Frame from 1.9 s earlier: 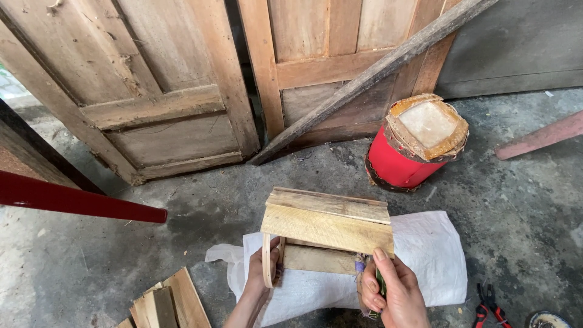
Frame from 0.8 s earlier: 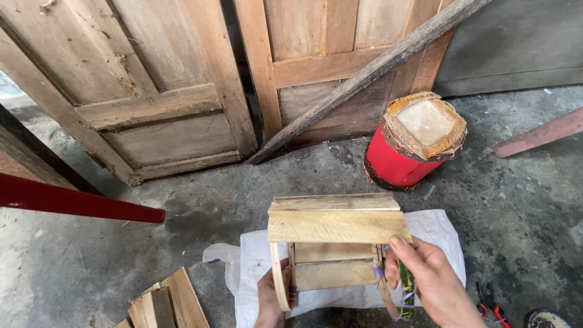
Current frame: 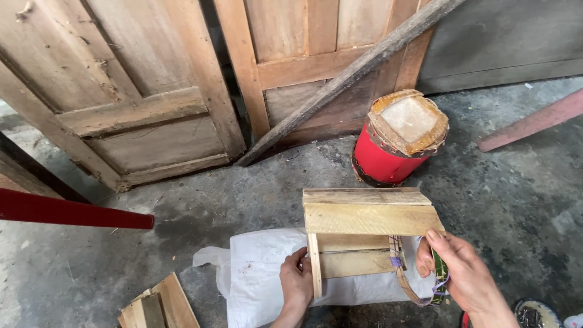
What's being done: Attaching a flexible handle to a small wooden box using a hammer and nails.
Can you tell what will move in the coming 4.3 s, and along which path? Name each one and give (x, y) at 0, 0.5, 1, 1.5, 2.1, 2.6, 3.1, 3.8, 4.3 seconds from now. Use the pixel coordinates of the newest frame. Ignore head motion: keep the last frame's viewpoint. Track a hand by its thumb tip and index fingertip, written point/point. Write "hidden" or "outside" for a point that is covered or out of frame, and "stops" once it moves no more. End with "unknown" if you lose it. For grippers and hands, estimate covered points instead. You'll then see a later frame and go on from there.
slatted wooden box with hoops: (372, 239) (376, 241) (377, 241) (376, 244) (380, 243) (384, 242) (382, 242) (381, 240) (374, 241)
left hand: (306, 261)/(307, 252) (310, 261)/(307, 249) (321, 272)/(314, 255) stops
right hand: (432, 235)/(429, 257) (439, 246)/(435, 264) (441, 249)/(436, 271) (441, 252)/(434, 267) (443, 248)/(439, 272) (448, 243)/(439, 267) (446, 242)/(438, 263) (461, 247)/(430, 248) (410, 254)/(404, 251)

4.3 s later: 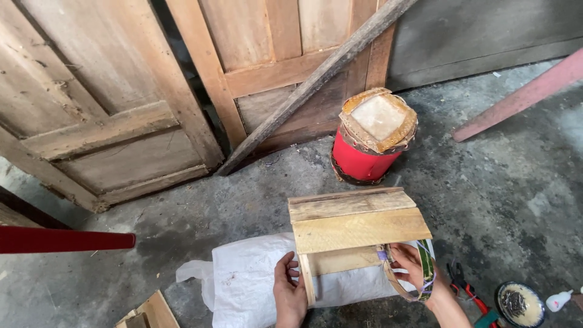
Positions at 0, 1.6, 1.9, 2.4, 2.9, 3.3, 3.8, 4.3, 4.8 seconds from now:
slatted wooden box with hoops: (359, 241) (309, 229) (304, 234) (310, 238) (314, 239) stops
left hand: (306, 274)/(293, 254) (282, 266)/(274, 251) (280, 271)/(273, 257) (283, 277)/(277, 262) stops

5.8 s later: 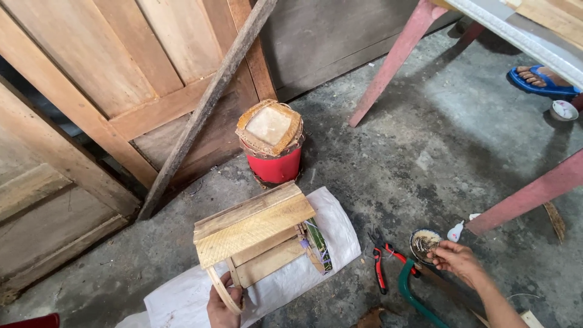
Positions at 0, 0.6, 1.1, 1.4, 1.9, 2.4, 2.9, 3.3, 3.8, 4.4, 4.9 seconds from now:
handful of small nails: (428, 246) (424, 245) (425, 246) (424, 243) (424, 242) (435, 244) (440, 247) (440, 246) (429, 244) (423, 242) (423, 242)
right hand: (435, 249)/(432, 246) (442, 248)/(432, 244) (448, 252)/(439, 242) (429, 252)/(432, 244) (426, 250)/(432, 242) (440, 248)/(437, 244) (447, 240)/(436, 239) (447, 237)/(435, 238) (446, 237)/(435, 237) (444, 239)/(440, 234) (437, 245)/(434, 245)

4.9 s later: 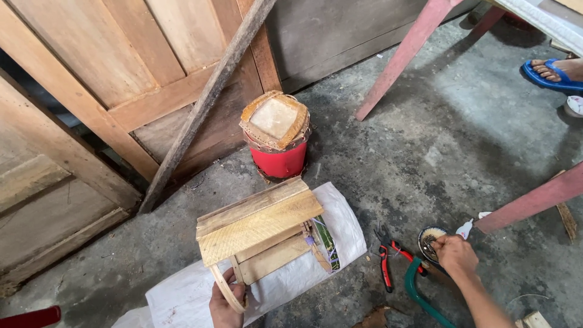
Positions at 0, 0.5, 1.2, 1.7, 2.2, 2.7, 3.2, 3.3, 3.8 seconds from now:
slatted wooden box with hoops: (266, 240) (266, 239) (270, 237) (304, 221) (303, 217) (303, 219) (302, 220) stops
small metal nail: hidden (436, 245) (428, 239) (349, 247) (256, 257) (251, 265) stops
left hand: (241, 287)/(233, 273) (241, 287)/(233, 273) (243, 285)/(233, 272) (260, 270)/(251, 254) (258, 271)/(246, 262) (260, 271)/(251, 264) (259, 270)/(251, 264) stops
right hand: (440, 246)/(436, 245) (442, 248)/(437, 250) (437, 248)/(429, 240) (332, 299)/(330, 297) (261, 261)/(257, 255) (257, 263)/(253, 259) (258, 267)/(254, 262) (258, 268)/(254, 263) (253, 270)/(252, 266)

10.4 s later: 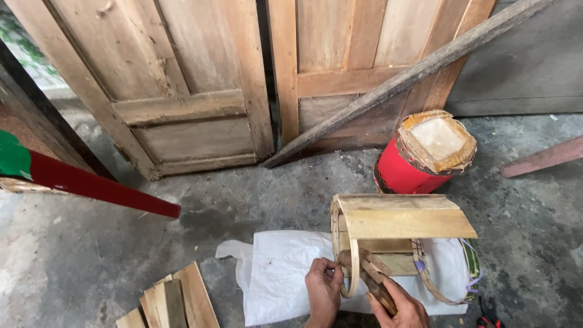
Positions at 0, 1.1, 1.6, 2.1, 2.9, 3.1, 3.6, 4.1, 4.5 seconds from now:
slatted wooden box with hoops: (401, 244) (400, 244) (400, 243) (400, 244) (400, 244) (402, 243) (400, 244) (386, 243) (387, 244)
left hand: (338, 273)/(339, 272) (339, 272)/(339, 273) (338, 272)/(337, 271) (339, 274)/(338, 271) (338, 273)/(337, 273) (338, 271)/(337, 272) (339, 273)/(335, 260) (331, 274)/(327, 263) (331, 275)/(328, 265)

